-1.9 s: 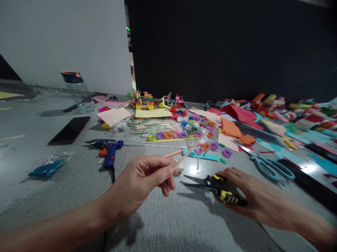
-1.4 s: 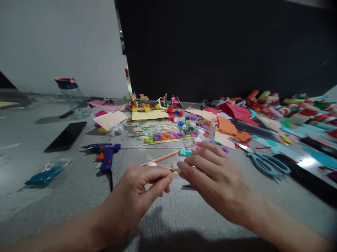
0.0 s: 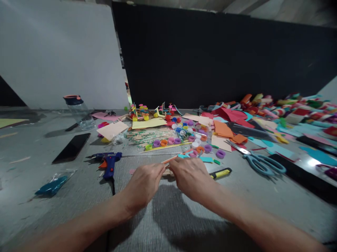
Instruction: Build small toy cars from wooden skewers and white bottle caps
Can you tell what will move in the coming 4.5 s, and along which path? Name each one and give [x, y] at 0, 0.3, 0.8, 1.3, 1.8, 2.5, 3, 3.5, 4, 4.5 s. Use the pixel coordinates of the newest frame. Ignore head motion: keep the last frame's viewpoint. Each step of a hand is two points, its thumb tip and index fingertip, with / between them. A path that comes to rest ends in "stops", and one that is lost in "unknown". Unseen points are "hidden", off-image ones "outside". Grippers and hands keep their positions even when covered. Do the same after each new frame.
yellow and black snips: [216, 176] [216, 176] [216, 176] [216, 176] [211, 189] [188, 170] [190, 175] [194, 172] [192, 178] [194, 178]
bunch of short wooden skewer pieces: [167, 167] [167, 168] [168, 171] [171, 174] [163, 164] hidden hidden [165, 174] hidden hidden
left hand: [165, 170]/[168, 175] [167, 168]/[169, 179] [169, 173]/[177, 177] [176, 178]/[182, 186] [166, 165]/[173, 172] [161, 173]/[170, 175] [163, 178]/[173, 177] [164, 179]/[171, 182] [165, 182]/[170, 190] [164, 181]/[170, 189]
right hand: [178, 169]/[174, 171] [178, 158]/[181, 156] [179, 158]/[178, 163] [172, 165]/[177, 177] [231, 198]/[213, 181] [199, 178]/[188, 154] [201, 183]/[189, 161] [203, 179]/[193, 162] [204, 183]/[193, 171] [204, 187]/[192, 165]

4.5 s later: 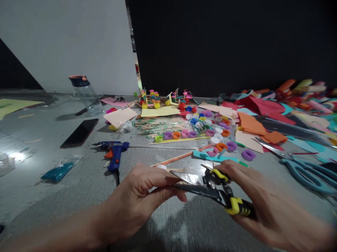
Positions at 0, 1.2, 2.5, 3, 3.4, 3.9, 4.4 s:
yellow and black snips: [221, 189] [224, 181] [220, 157] [247, 160] [258, 169] [309, 212] [309, 212]
bunch of short wooden skewer pieces: hidden [181, 180] [182, 185] [165, 167] [163, 170] [173, 175] [181, 179]
left hand: [179, 189]/[187, 203] [180, 185]/[190, 195] [184, 189]/[193, 201] [171, 173]/[178, 180] [177, 177]/[184, 188] [190, 212]/[184, 233] [191, 203]/[202, 176]
right hand: [232, 201]/[218, 170] [232, 197]/[216, 177] [214, 173]/[221, 151] [244, 170]/[253, 165] unknown

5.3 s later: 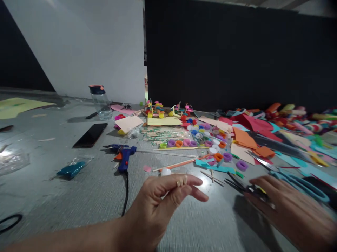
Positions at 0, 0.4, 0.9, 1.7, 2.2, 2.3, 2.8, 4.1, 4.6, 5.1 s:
yellow and black snips: [255, 193] [260, 197] [244, 198] [214, 200] [218, 204] [217, 203] [218, 205] [223, 206] [219, 213] [221, 214]
bunch of short wooden skewer pieces: [182, 181] [187, 190] [185, 186] [188, 192] [194, 194] [194, 194] [194, 196] [190, 202] [191, 205] [193, 209]
left hand: [191, 185]/[210, 191] [197, 194]/[210, 201] [194, 188]/[207, 197] [193, 197]/[204, 214] [191, 198]/[197, 217] [192, 198]/[197, 216] [191, 203]/[197, 222] [200, 205]/[204, 231] [203, 206]/[205, 233] [205, 213]/[210, 228]
right hand: [248, 195]/[247, 190] [274, 206]/[254, 191] [254, 215]/[245, 180] [226, 221]/[205, 176] [227, 210]/[211, 182] [228, 210]/[211, 181] [229, 213]/[210, 185] [232, 214]/[213, 183] [231, 220]/[211, 192] [234, 219]/[216, 201]

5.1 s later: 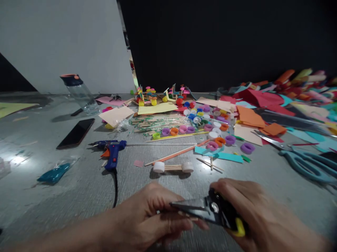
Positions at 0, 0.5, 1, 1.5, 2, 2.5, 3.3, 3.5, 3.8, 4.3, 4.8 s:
yellow and black snips: [221, 211] [220, 210] [220, 208] [223, 202] [219, 205] [223, 193] [222, 207] [219, 212] [220, 214] stops
bunch of short wooden skewer pieces: [184, 214] [183, 213] [187, 212] [181, 188] [175, 192] [185, 198] [186, 225] [184, 221] [186, 227] [185, 226] [184, 224]
left hand: [197, 222]/[206, 235] [195, 218]/[198, 243] [197, 220]/[205, 233] [183, 196]/[196, 204] [172, 195]/[192, 190] [188, 199]/[198, 219] [196, 221]/outside [193, 220]/outside [195, 228]/outside [195, 222]/outside [194, 224]/outside
right hand: [236, 217]/[214, 199] [235, 215]/[212, 194] [236, 218]/[215, 202] [229, 208]/[211, 180] [227, 212]/[212, 185] [230, 204]/[215, 180] [234, 218]/[211, 190] [233, 220]/[208, 194] [236, 222]/[214, 204] [234, 223]/[213, 208] [233, 224]/[209, 201]

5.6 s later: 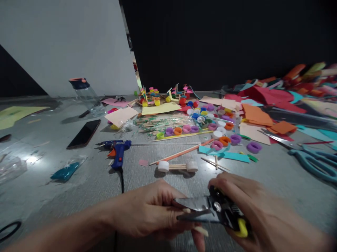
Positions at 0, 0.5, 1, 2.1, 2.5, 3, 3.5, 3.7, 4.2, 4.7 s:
yellow and black snips: [223, 210] [233, 180] hidden [317, 198] stops
bunch of short wooden skewer pieces: [190, 217] [191, 208] [184, 189] [176, 198] [180, 184] [180, 177] [202, 184] [202, 188] [199, 193] [186, 201]
short wooden skewer piece: hidden hidden hidden hidden hidden hidden [186, 194] [189, 197] [184, 203] [182, 207]
left hand: [200, 218]/outside [198, 207]/[200, 237] [194, 193]/[185, 211] [189, 212]/[192, 219] [189, 188]/[195, 203] [186, 183]/[187, 189] [185, 196]/[180, 203] [183, 197]/[182, 207] [176, 198]/[178, 190] [178, 205]/[178, 209]
right hand: [236, 218]/[212, 194] [226, 187]/[223, 171] unknown

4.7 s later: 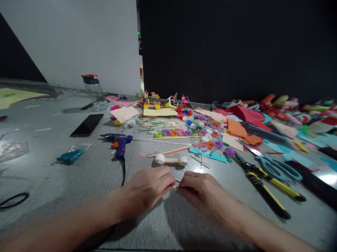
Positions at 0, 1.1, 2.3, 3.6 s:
blue hot glue gun: [121, 142] [117, 146] [164, 98] [144, 149]
short wooden skewer piece: [174, 187] [99, 118] [33, 136] [135, 196]
left hand: [172, 184]/[170, 189] [114, 128]/[95, 105] [70, 143]/outside [132, 240]/[148, 177]
right hand: [181, 189]/[184, 196] [119, 149]/[125, 149] [147, 99]/[154, 121] [182, 138]/[175, 156]

